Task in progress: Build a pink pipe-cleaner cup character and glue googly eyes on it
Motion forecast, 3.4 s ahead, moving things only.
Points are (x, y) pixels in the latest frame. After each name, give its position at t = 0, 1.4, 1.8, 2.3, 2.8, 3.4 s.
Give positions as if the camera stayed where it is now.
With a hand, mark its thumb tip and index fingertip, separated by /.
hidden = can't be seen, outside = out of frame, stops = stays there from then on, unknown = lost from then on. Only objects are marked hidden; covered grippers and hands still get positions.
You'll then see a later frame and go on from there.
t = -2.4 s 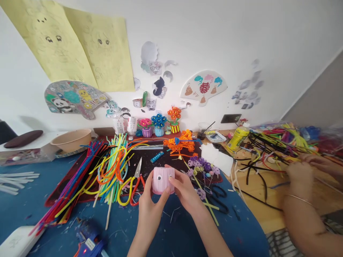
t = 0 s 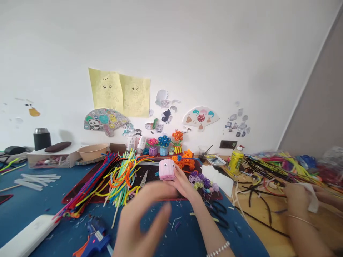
pink pipe-cleaner cup with googly eyes: (167, 170) (181, 163) (180, 163) (176, 164) (170, 169) (175, 167)
left hand: (159, 188)/(157, 177) (158, 171)/(159, 166) (155, 174)/(157, 168) (157, 175)/(161, 172) (168, 178)/(164, 170) (158, 174)/(160, 171)
right hand: (175, 169)/(170, 162) (189, 161)/(177, 162) (187, 162)/(176, 163) (182, 163)/(172, 167) (173, 174)/(171, 166) (181, 167)/(176, 171)

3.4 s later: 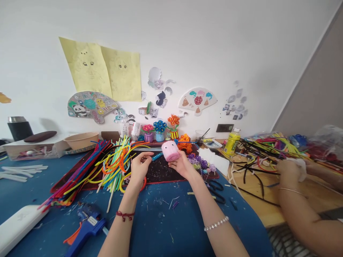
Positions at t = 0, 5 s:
pink pipe-cleaner cup with googly eyes: (170, 151) (163, 165)
left hand: (151, 159)/(153, 156) (71, 170)/(66, 170)
right hand: (176, 151)/(171, 156) (153, 178)/(142, 176)

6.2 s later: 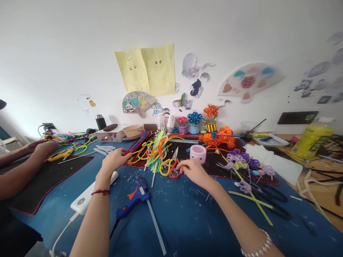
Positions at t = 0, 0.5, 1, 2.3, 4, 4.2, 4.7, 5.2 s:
single pink pipe cleaner: hidden hidden hidden hidden (169, 145) (197, 155) (230, 161) (221, 155)
bundle of red, blue, black and orange pipe cleaners: (137, 147) (138, 146) (135, 149) (135, 143) (131, 154) stops
left hand: (133, 154)/(127, 155) (131, 151)/(130, 154) (131, 145)/(129, 154) (123, 152)/(123, 152) (138, 150)/(138, 154) (168, 155)/(165, 159) (184, 149)/(186, 147) (202, 150)/(198, 151)
right hand: (186, 169)/(175, 171) (185, 169)/(175, 169) (138, 159)/(128, 141) (134, 152)/(131, 139) (154, 166)/(144, 148) (215, 161)/(201, 153) (228, 157)/(221, 155) (220, 152)/(214, 153)

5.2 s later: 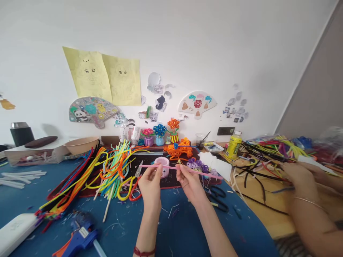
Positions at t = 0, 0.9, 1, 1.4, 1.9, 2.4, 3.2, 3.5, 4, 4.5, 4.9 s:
single pink pipe cleaner: (181, 168) (193, 171) (192, 171) (190, 173) (189, 171) (189, 167) (189, 166) (189, 168) (193, 167) (193, 169) (197, 169)
left hand: (164, 166)/(161, 167) (167, 171)/(163, 174) (166, 171)/(163, 174) (161, 168)/(161, 165) (167, 170)/(170, 175) (168, 175)/(171, 169) (171, 179)/(178, 172) (173, 177)/(177, 169) (173, 177)/(176, 173) (170, 177)/(176, 174) (169, 176)/(174, 174)
right hand: (180, 166)/(176, 167) (191, 167)/(188, 168) (191, 167)/(188, 168) (187, 168)/(185, 169) (180, 171)/(177, 171) (180, 170)/(177, 170) (176, 174)/(177, 173) (179, 172)/(179, 174) stops

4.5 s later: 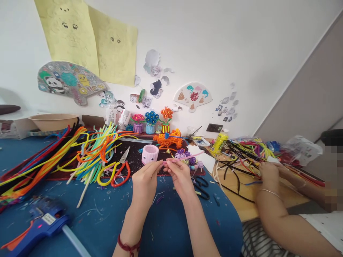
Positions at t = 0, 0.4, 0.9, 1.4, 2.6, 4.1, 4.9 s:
single pink pipe cleaner: (183, 158) (187, 159) (187, 157) (189, 157) (188, 159) (172, 140) (170, 141)

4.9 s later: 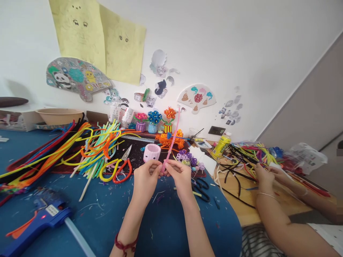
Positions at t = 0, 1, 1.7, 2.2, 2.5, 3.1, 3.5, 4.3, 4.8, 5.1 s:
single pink pipe cleaner: (174, 141) (160, 140) (149, 138) (149, 139) (147, 140) (154, 137) (173, 141) (190, 169) (192, 168) (192, 165)
left hand: (162, 166)/(163, 168) (164, 165)/(164, 168) (161, 163)/(161, 166) (162, 164)/(161, 168) (162, 164)/(161, 169) (151, 184)/(148, 186) (163, 173)/(161, 171) (159, 171)/(158, 168) (157, 173)/(154, 179) (156, 178)/(151, 187)
right hand: (165, 164)/(164, 162) (164, 165)/(161, 162) (162, 166)/(161, 164) (162, 166)/(161, 166) (163, 166)/(161, 167) (165, 165)/(163, 165) (166, 165)/(163, 167) (164, 165)/(162, 170) (162, 168)/(161, 175) (160, 173)/(162, 179)

